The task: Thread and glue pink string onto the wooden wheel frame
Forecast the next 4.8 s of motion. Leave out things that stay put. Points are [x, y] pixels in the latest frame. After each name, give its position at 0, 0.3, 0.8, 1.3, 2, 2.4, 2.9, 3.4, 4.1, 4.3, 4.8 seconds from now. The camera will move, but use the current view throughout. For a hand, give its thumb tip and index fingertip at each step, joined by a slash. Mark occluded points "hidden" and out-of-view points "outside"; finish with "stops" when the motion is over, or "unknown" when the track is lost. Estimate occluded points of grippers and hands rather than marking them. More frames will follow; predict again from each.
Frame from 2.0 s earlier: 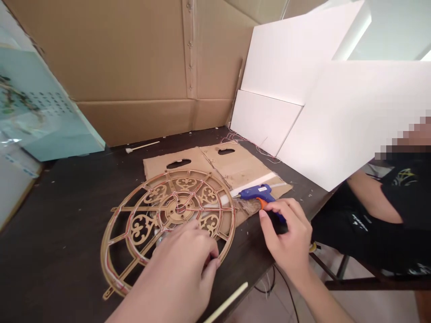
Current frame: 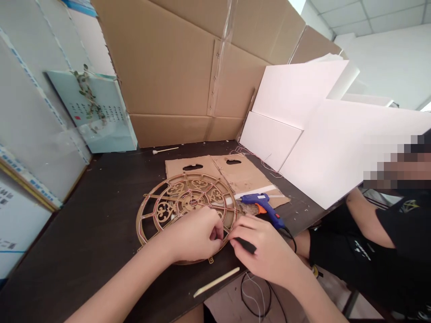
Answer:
left hand: [216, 245]/[217, 251] [212, 245]/[219, 251] [212, 244]/[218, 252] [213, 246]/[219, 253] [213, 230]/[209, 235] [207, 219]/[209, 223] [208, 221]/[210, 225] stops
right hand: [236, 239]/[231, 247] [233, 246]/[223, 252] [229, 255]/[225, 253] [230, 254]/[225, 253] [227, 244]/[233, 248] [228, 244]/[234, 254] [229, 247]/[236, 251] [230, 247]/[235, 255] [233, 250]/[241, 253] [235, 248]/[242, 254] [233, 251]/[240, 255]

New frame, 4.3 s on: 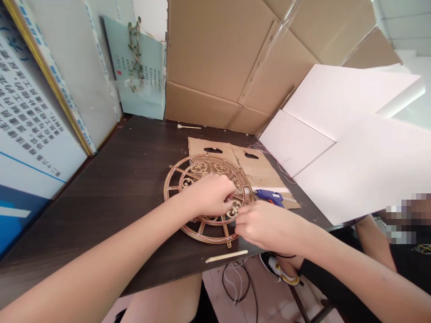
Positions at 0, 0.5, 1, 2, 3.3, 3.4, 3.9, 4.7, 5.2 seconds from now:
flat wooden stick: [227, 256] [227, 256] [227, 256] [227, 256] [227, 256] [227, 256] [262, 239] [270, 232] [268, 235]
left hand: [226, 201]/[225, 205] [226, 201]/[225, 205] [227, 201]/[224, 205] [228, 202]/[225, 205] [227, 208]/[227, 213] [226, 213]/[226, 219] [228, 224]/[229, 230] [231, 223]/[234, 230] [231, 223]/[233, 230]
right hand: [244, 231]/[250, 238] [241, 234]/[247, 238] [242, 235]/[247, 238] [245, 232]/[250, 240] [244, 232]/[249, 238] [246, 240]/[249, 243] [268, 243]/[261, 246] [271, 227]/[282, 248] [266, 231]/[279, 253]

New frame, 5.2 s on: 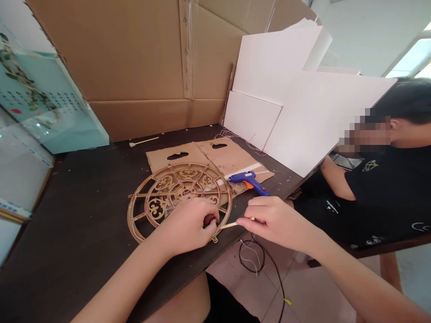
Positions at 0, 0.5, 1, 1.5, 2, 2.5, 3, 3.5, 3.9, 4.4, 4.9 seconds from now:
flat wooden stick: [237, 223] [236, 232] [238, 233] [238, 235] [238, 236] [238, 232] [239, 232] [239, 228] [239, 228] [237, 231] [247, 207]
left hand: [210, 223]/[214, 229] [208, 225]/[210, 232] [210, 225]/[214, 230] [211, 225]/[214, 230] [213, 226]/[214, 232] [215, 226]/[217, 230] [222, 222]/[218, 229] [219, 225]/[216, 229] stops
right hand: [238, 218]/[255, 231] [243, 230]/[252, 243] [247, 233]/[249, 244] [249, 235]/[246, 242] [249, 238]/[244, 243] [249, 231]/[248, 246] [250, 231]/[248, 239] [253, 227]/[249, 237] [254, 227]/[248, 236] [253, 229]/[249, 241] [258, 206]/[255, 211]

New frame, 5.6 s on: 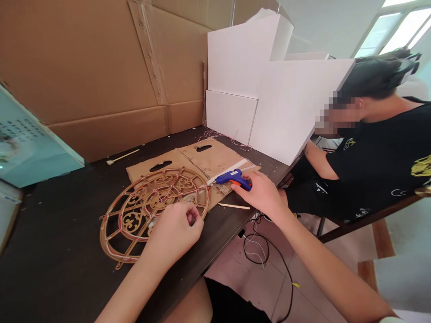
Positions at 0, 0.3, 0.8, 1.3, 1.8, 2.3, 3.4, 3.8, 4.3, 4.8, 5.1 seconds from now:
blue hot glue gun: [233, 178] [233, 176] [238, 173] [232, 191] [229, 193] [229, 193] [228, 193] [229, 193] [228, 193] [230, 191] [235, 179]
left hand: [197, 219]/[197, 226] [195, 221]/[196, 227] [195, 222]/[196, 229] [197, 224]/[198, 230] [197, 225]/[198, 231] [197, 227]/[197, 233] [196, 227]/[197, 233] [196, 228]/[198, 233] [196, 227]/[198, 233] [195, 227]/[197, 234] [192, 227]/[195, 233]
right hand: [236, 184]/[241, 182] [235, 186]/[238, 185] [240, 182]/[241, 180] [237, 198]/[237, 190] [235, 199]/[233, 192] [235, 199]/[233, 193] [237, 199]/[233, 193] [237, 198]/[233, 193] [236, 200]/[233, 194] [237, 198]/[235, 191] [238, 187]/[241, 180]

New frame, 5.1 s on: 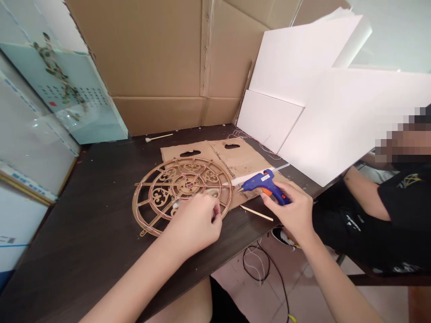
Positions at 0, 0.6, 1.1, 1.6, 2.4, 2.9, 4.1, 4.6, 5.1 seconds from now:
round wooden wheel frame: [184, 192] [184, 191] [190, 190] [193, 191] [189, 191] [188, 193] stops
flat wooden stick: [257, 214] [257, 214] [257, 214] [257, 214] [257, 214] [257, 214] [257, 214] [255, 216] [230, 233]
left hand: [213, 218]/[215, 225] [192, 227]/[203, 232] [199, 231]/[200, 243] [200, 238]/[202, 241] [202, 240]/[201, 242] [204, 240]/[203, 241] [204, 243]/[203, 243] [202, 241]/[199, 246] [200, 239]/[200, 245]
right hand: [265, 192]/[270, 185] [227, 216]/[217, 220] [211, 231]/[213, 230] [213, 229]/[213, 231] [213, 235]/[211, 239] [215, 234]/[211, 241] [218, 237]/[211, 239] [251, 214]/[253, 213] [231, 233]/[223, 239]

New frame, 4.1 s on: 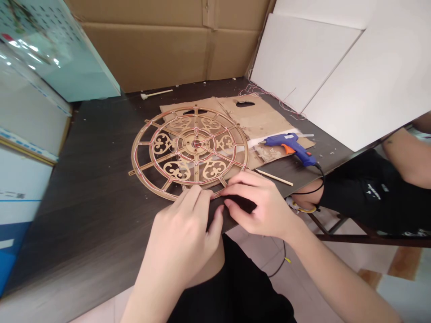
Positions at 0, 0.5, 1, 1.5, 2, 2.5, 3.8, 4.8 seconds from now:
flat wooden stick: [273, 177] [274, 177] [252, 193] [247, 191] [244, 188] [243, 188] [240, 183] [234, 186]
left hand: [214, 204]/[213, 203] [212, 202]/[209, 206] [210, 200]/[210, 205] [207, 200]/[209, 209] stops
right hand: [231, 199]/[222, 200] [267, 177]/[269, 176] [245, 195]/[237, 201] [226, 190]/[234, 201] [224, 184]/[238, 199] [223, 186]/[235, 197] [222, 181]/[237, 196] [222, 180]/[238, 195]

